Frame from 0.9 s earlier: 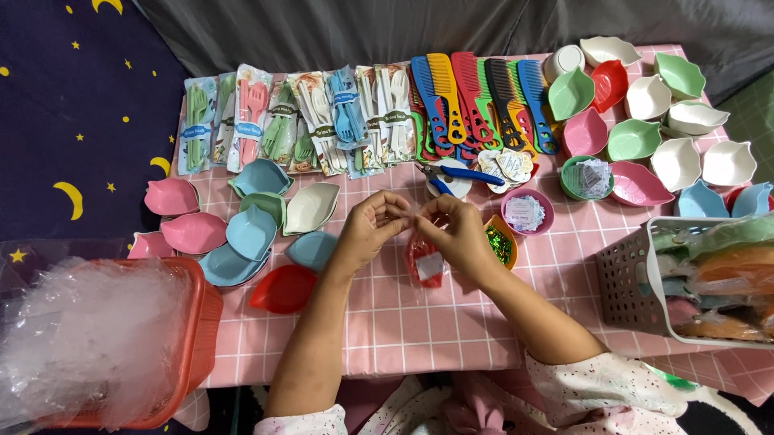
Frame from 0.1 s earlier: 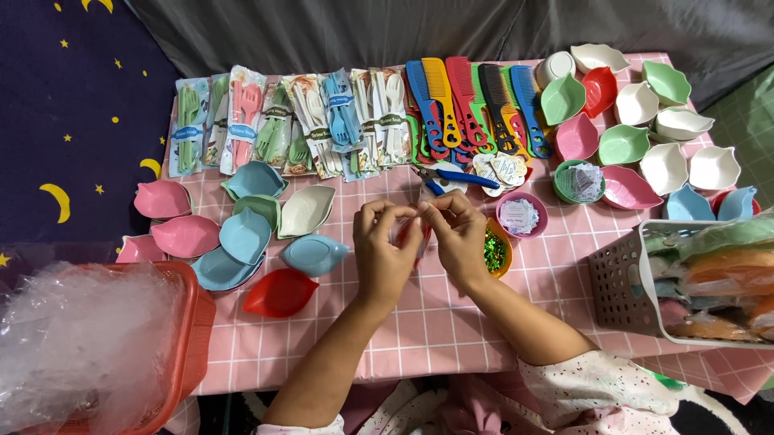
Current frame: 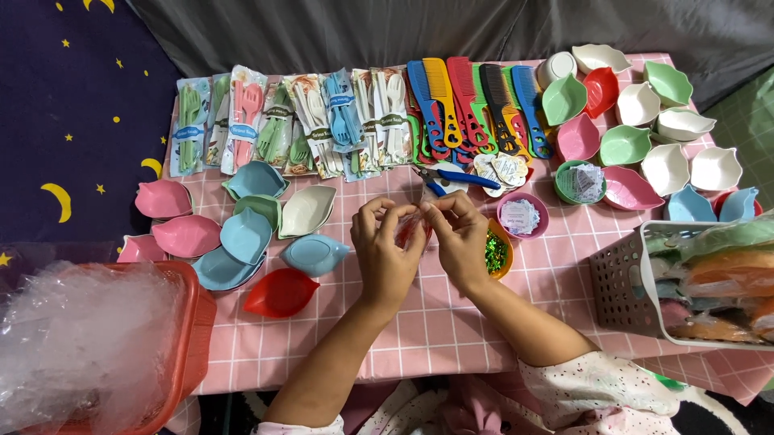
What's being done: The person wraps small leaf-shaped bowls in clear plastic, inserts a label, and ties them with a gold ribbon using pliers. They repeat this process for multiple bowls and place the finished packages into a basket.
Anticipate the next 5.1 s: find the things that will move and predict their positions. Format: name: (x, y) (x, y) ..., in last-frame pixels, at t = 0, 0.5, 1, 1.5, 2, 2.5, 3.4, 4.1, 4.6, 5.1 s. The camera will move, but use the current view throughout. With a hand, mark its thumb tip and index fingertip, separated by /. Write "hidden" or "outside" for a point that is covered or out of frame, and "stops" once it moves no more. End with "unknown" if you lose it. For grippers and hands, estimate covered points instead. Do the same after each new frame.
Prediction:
red leaf bowl wrapped in clear plastic: (415, 236) (411, 231) (415, 238) (412, 254) (414, 244) (414, 225) (421, 232) (416, 257) (418, 245) (412, 245)
left hand: (419, 224)/(413, 211) (418, 220)/(415, 208) (416, 217)/(416, 211) (425, 231)/(429, 221) (426, 222)/(422, 213) (400, 205)/(395, 195) (406, 208)/(414, 199) (402, 213)/(405, 206) (419, 219)/(417, 206) (415, 218)/(414, 210)
right hand: (422, 204)/(422, 208) (423, 207)/(422, 210) (432, 193)/(424, 199) (425, 207)/(412, 202) (422, 209)/(423, 209) (395, 236)/(412, 207) (412, 220)/(417, 215) (415, 214)/(411, 211) (420, 209)/(416, 207) (423, 210)/(420, 209)

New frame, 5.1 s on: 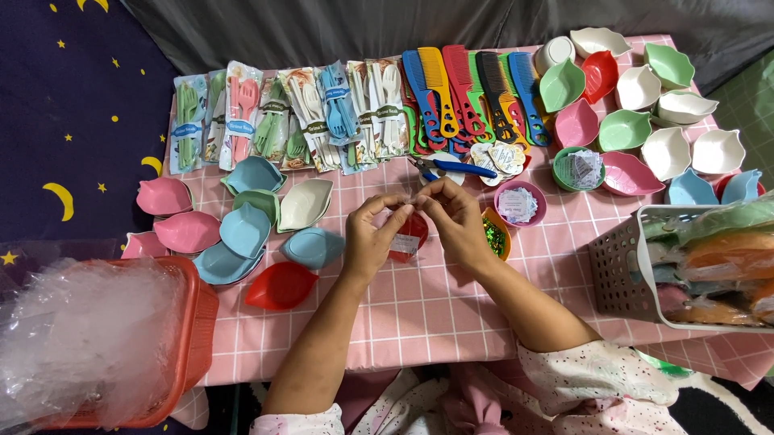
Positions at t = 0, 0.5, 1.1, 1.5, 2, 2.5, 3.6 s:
red leaf bowl wrapped in clear plastic: (408, 234) (417, 241) (367, 204) (378, 201) (381, 192) (748, 263) (763, 290)
left hand: (410, 207)/(410, 200) (422, 215)/(424, 210) (343, 177)/(342, 179) (344, 177)/(346, 180) (339, 180)/(338, 169) (333, 182)/(336, 164) (346, 186)/(346, 166)
right hand: (417, 199)/(415, 198) (415, 202)/(413, 200) (392, 224)/(406, 201) (382, 233)/(403, 188) (396, 225)/(408, 173) (681, 277)/outside (692, 305)/outside

